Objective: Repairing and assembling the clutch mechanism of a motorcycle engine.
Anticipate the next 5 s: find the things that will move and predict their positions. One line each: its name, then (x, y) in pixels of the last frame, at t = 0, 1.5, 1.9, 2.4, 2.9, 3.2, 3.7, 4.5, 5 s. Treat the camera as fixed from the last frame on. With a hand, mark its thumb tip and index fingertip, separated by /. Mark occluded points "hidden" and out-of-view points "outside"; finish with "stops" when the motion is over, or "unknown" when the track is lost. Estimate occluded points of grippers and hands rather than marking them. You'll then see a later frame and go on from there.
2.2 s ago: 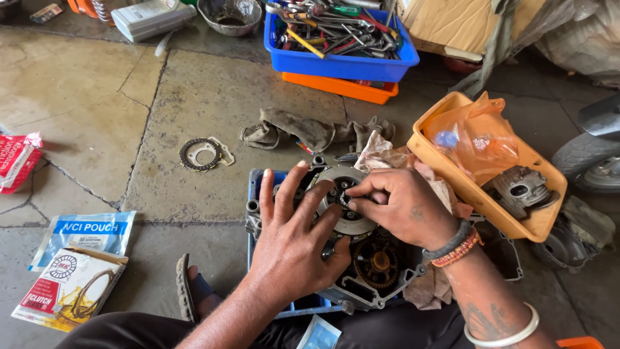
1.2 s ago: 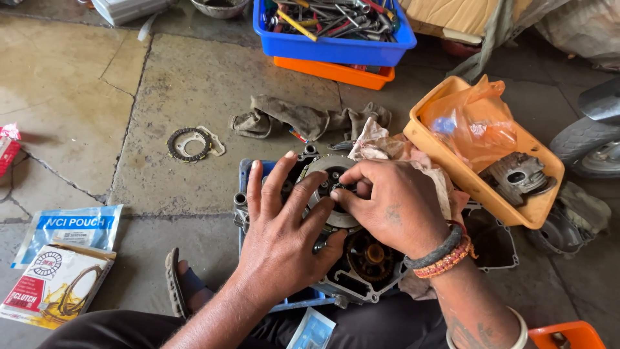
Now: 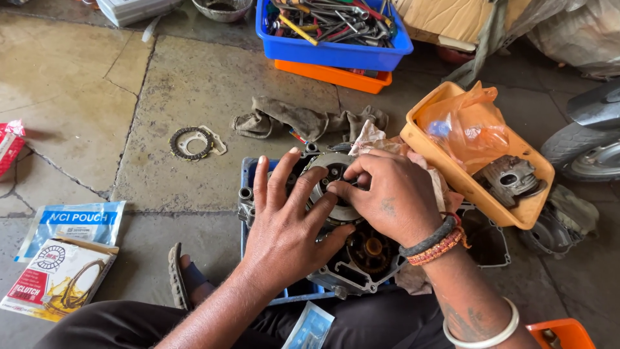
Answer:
small metal clutch nut: hidden hidden (356, 178) (339, 182) hidden hidden hidden (336, 188) (334, 187)
left hand: (351, 231)/(330, 196) (336, 226)/(331, 195) (336, 226)/(331, 198) (335, 227)/(330, 198) (336, 228)/(331, 199) (336, 227)/(333, 195) (237, 150)/(222, 125) (234, 150)/(229, 139) (240, 152)/(235, 140)
right hand: (330, 187)/(350, 182) (337, 187)/(338, 175) (349, 186)/(341, 175) (343, 183)/(337, 162) (349, 190)/(340, 178) (350, 193)/(344, 185) (355, 196)/(340, 187) (345, 189)/(345, 179) (340, 192)/(338, 178)

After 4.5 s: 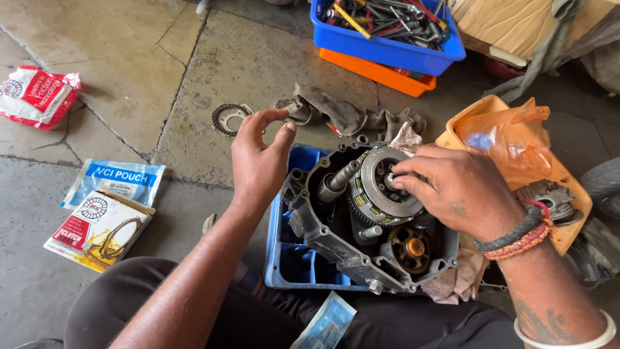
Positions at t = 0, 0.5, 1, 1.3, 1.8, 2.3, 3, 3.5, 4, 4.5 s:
left hand: (290, 126)/(285, 115) (295, 129)/(290, 117) (296, 131)/(291, 119) (297, 132)/(294, 120) (296, 131)/(293, 120) (297, 132)/(293, 122) (317, 134)/(314, 126) (366, 211)/(357, 152) (368, 216)/(351, 155) (372, 221)/(359, 149)
right hand: (399, 182)/(399, 172) (395, 184)/(395, 170) (395, 181)/(397, 171) (391, 186)/(400, 173) (394, 168)/(407, 166) (408, 156)/(407, 166) (408, 156)/(406, 175) (392, 186)/(402, 177) (389, 182)/(396, 172) (382, 171)/(400, 179)

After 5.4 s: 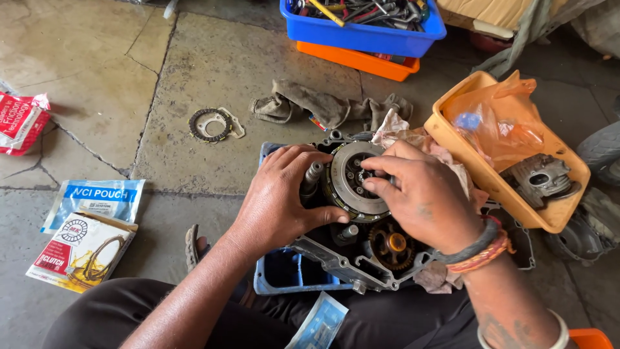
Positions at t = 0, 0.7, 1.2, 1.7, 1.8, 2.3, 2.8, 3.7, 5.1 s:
left hand: (348, 224)/(324, 156) (348, 225)/(323, 161) (353, 221)/(328, 159) (356, 171)/(353, 170) (352, 174)/(350, 170) (348, 176)/(343, 169) (359, 182)/(347, 170) (346, 193)/(339, 178) (358, 193)/(357, 179)
right hand: (365, 187)/(364, 166) (364, 186)/(371, 169) (385, 172)/(380, 160) (375, 168)/(390, 160) (377, 166)/(388, 160) (383, 169)/(385, 162) (465, 204)/(461, 192) (356, 228)/(345, 200) (357, 215)/(385, 169)

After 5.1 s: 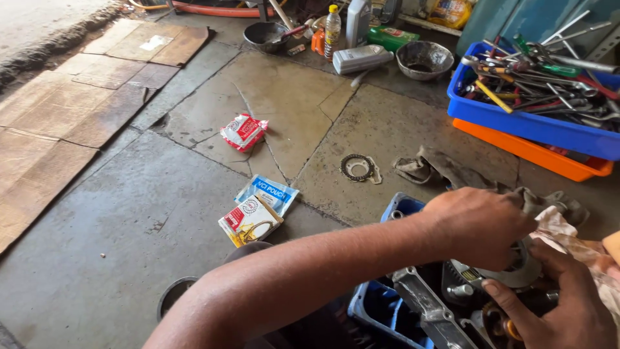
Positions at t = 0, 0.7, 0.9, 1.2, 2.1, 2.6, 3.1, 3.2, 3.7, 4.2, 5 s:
small metal clutch nut: hidden hidden hidden hidden hidden hidden hidden hidden (496, 179) (417, 227) (399, 224)
left hand: (505, 254)/(507, 241) (515, 259)/(505, 242) (507, 254)/(500, 246) (502, 256)/(524, 246) (499, 249)/(506, 240) (502, 257)/(508, 247) (493, 253)/(504, 239) (498, 252)/(498, 237) (487, 187)/(497, 182) (398, 225)/(411, 209) (385, 218)/(397, 214)
right hand: (493, 283)/(543, 249) (493, 282)/(541, 251) (490, 283)/(538, 255) (494, 283)/(551, 247) (497, 290)/(556, 241) (496, 292)/(556, 242) (490, 284)/(549, 243) (491, 285)/(549, 243) (492, 289)/(548, 245) (489, 290)/(543, 250) (496, 297)/(545, 257)

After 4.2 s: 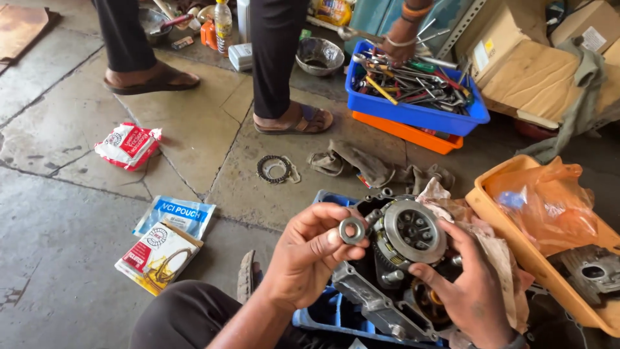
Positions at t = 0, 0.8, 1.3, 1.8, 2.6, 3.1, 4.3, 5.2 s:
small metal clutch nut: (352, 230) (333, 229) (335, 225) (306, 191) (285, 198) (290, 200) (284, 190) (296, 200)
left hand: (334, 232)/(343, 213) (320, 227)/(329, 219) (320, 223)/(327, 222) (297, 194)/(304, 195) (279, 195)/(282, 200) (282, 197)/(287, 200) (270, 189)/(281, 193) (290, 197)/(299, 202)
right hand: (413, 268)/(442, 223) (419, 271)/(444, 228) (421, 269)/(445, 228) (525, 277)/(526, 262) (462, 288)/(459, 273) (466, 281)/(464, 272) (460, 293)/(463, 274) (462, 295)/(460, 274)

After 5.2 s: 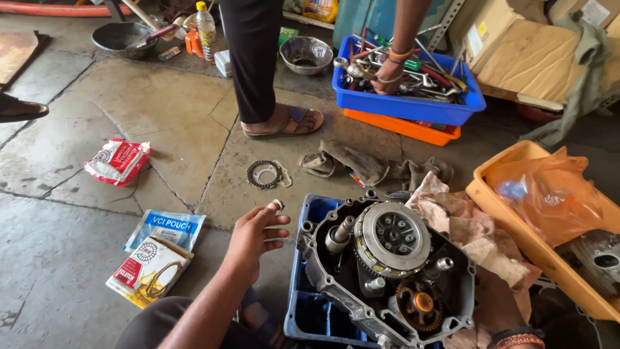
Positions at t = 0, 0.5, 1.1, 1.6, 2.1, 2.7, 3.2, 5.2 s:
left hand: (269, 202)/(281, 205) (272, 204)/(278, 205) (268, 205)/(272, 208) (276, 205)/(276, 206) (352, 213)/(341, 191) (397, 234)/(387, 224) (389, 236)/(393, 224) unknown
right hand: (458, 292)/(457, 271) (461, 281)/(459, 268) (457, 280)/(455, 269) (457, 274)/(458, 273) (454, 272)/(455, 273) (452, 267)/(452, 265) (481, 252)/(484, 241) (447, 258)/(438, 243)

